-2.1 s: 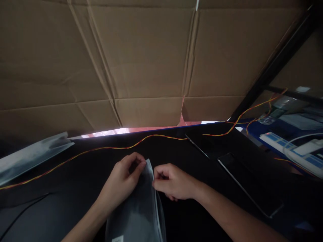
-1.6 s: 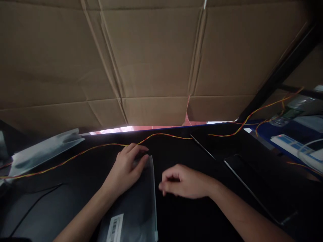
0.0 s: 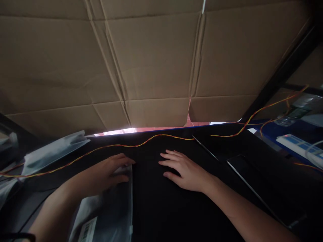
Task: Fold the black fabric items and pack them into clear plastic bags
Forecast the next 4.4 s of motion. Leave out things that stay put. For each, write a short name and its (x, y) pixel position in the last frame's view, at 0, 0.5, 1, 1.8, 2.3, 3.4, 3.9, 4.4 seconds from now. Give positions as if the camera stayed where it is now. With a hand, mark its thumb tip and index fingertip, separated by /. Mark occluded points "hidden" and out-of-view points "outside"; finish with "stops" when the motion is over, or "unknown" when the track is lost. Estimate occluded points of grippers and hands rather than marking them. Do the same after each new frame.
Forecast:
frosted plastic zip bag with barcode label: (105, 210) (61, 215) (61, 215) (61, 215) (61, 215) (61, 215) (61, 215) (123, 219)
black fabric item: (108, 207) (91, 207) (72, 207) (72, 207) (72, 207) (72, 207) (102, 207) (126, 207)
left hand: (128, 175)/(138, 164) (111, 198)/(128, 181) (161, 171)/(162, 174) (162, 169)/(157, 151) unknown
right hand: (164, 175)/(158, 164) (165, 174)/(158, 164) (167, 174)/(159, 163) (163, 172)/(160, 155) unknown

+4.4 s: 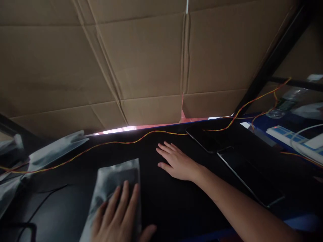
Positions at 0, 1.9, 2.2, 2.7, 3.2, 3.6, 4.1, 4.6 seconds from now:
frosted plastic zip bag with barcode label: (115, 202) (132, 199) (134, 190) (101, 186) (61, 181) stops
black fabric item: (121, 195) (137, 197) (141, 190) (157, 166) (155, 171) (158, 161) (153, 165) (153, 172)
left hand: (147, 224)/(139, 186) (150, 233)/(142, 190) (152, 221)/(140, 183) unknown
right hand: (158, 165)/(155, 150) (157, 181)/(158, 178) (145, 210)/(139, 185) (170, 171)/(161, 165) (155, 170)/(154, 164) (167, 152)/(162, 141) (189, 142)/(179, 136) (175, 191)/(180, 190)

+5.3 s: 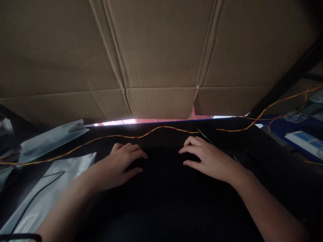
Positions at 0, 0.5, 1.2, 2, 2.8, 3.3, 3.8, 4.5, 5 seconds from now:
black fabric item: (163, 171) (164, 188) (165, 187) (168, 185) (172, 201) (180, 189) (190, 190) (171, 188) (184, 183)
left hand: (139, 167)/(146, 162) (135, 143)/(140, 141) (149, 165)/(152, 161) (160, 178)/(165, 150) outside/(133, 234) (147, 201)/(165, 180) (181, 186)/(186, 179) (165, 164)/(163, 169) (173, 192)/(172, 186)
right hand: (185, 161)/(179, 157) (186, 144)/(185, 138) (180, 163)/(176, 164) (181, 151)/(173, 142) (225, 219)/(219, 215) (213, 177)/(207, 173) (232, 189)/(240, 181) (189, 191)/(180, 182) (198, 184)/(200, 171)

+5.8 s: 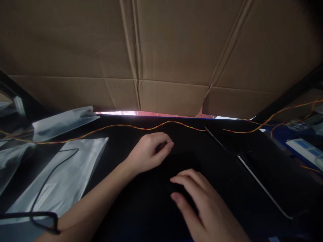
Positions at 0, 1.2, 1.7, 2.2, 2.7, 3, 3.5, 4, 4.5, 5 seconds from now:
frosted plastic zip bag with barcode label: (63, 180) hidden (155, 167) (145, 168) (136, 168) (144, 168) (152, 162) (147, 183) (161, 163) (169, 169)
black fabric item: (179, 171) (187, 165) (187, 165) (185, 161) (178, 160) (180, 149) (166, 165) (151, 186) (165, 164) (168, 169)
right hand: (178, 190)/(172, 183) (176, 148)/(173, 153) (175, 151)/(175, 155) (176, 161)/(171, 153) (178, 168)/(167, 155) (184, 152)/(177, 138) (167, 170)/(159, 163) (159, 212)/(154, 201) (165, 171)/(157, 156) (159, 175)/(152, 152)

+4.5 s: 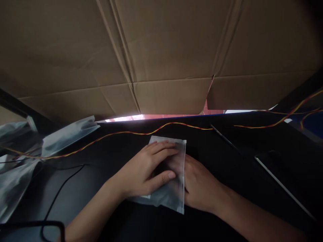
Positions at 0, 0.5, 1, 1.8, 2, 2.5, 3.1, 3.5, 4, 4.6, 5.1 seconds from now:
frosted plastic zip bag with barcode label: (159, 175) (166, 183) (154, 175) (153, 177) (156, 185) (166, 213) (159, 216) (152, 202) (142, 199) (91, 197) (58, 207)
black fabric item: (164, 176) (169, 181) (162, 172) (161, 173) (163, 178) (169, 201) (165, 207) (159, 193) (147, 188) (99, 187) (75, 192)
left hand: (177, 176)/(183, 154) (187, 192)/(191, 156) (176, 173)/(176, 143) (177, 178)/(178, 145) (169, 158)/(175, 146) (172, 162)/(173, 146) (174, 160)/(174, 155) (154, 140)/(154, 141) (150, 139)/(153, 138) (110, 203)/(120, 178) (165, 178)/(169, 158)
right hand: (164, 185)/(155, 168) (158, 187)/(149, 161) (173, 178)/(166, 167) (173, 169)/(166, 162) (177, 161)/(170, 157) (176, 153)/(178, 156) (172, 156)/(177, 164) (174, 181)/(183, 183) (173, 182)/(186, 191) (177, 163)/(190, 170) (183, 160)/(178, 154)

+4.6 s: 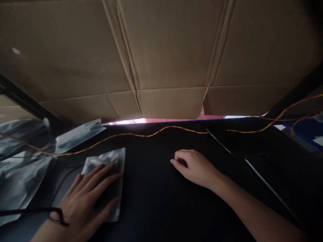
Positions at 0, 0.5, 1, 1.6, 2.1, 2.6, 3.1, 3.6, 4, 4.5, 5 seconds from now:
frosted plastic zip bag with barcode label: (100, 185) (78, 187) (78, 187) (78, 187) (86, 187) (116, 191) (151, 179) (161, 157) (161, 162) (166, 181) (166, 175)
black fabric item: (103, 182) (84, 185) (84, 185) (87, 183) (89, 182) (118, 185) (153, 172) (161, 156) (164, 160) (168, 180) (173, 174)
left hand: (113, 196)/(122, 174) (161, 174)/(166, 157) (173, 169)/(172, 146) (131, 175)/(134, 151) (97, 184)/(98, 163) (124, 200)/(125, 174) (169, 170)/(164, 153) (175, 161)/(171, 157) (170, 183)/(162, 194) (178, 172)/(178, 165) (174, 158)/(174, 142)
right hand: (172, 162)/(184, 168) (178, 159)/(174, 154) (177, 168)/(174, 147) (177, 168)/(175, 148) (178, 169)/(175, 148) (178, 168)/(175, 148) (179, 172)/(173, 153) (176, 174)/(176, 173) (183, 163)/(184, 170) (193, 154)/(191, 151) (176, 180)/(173, 170)

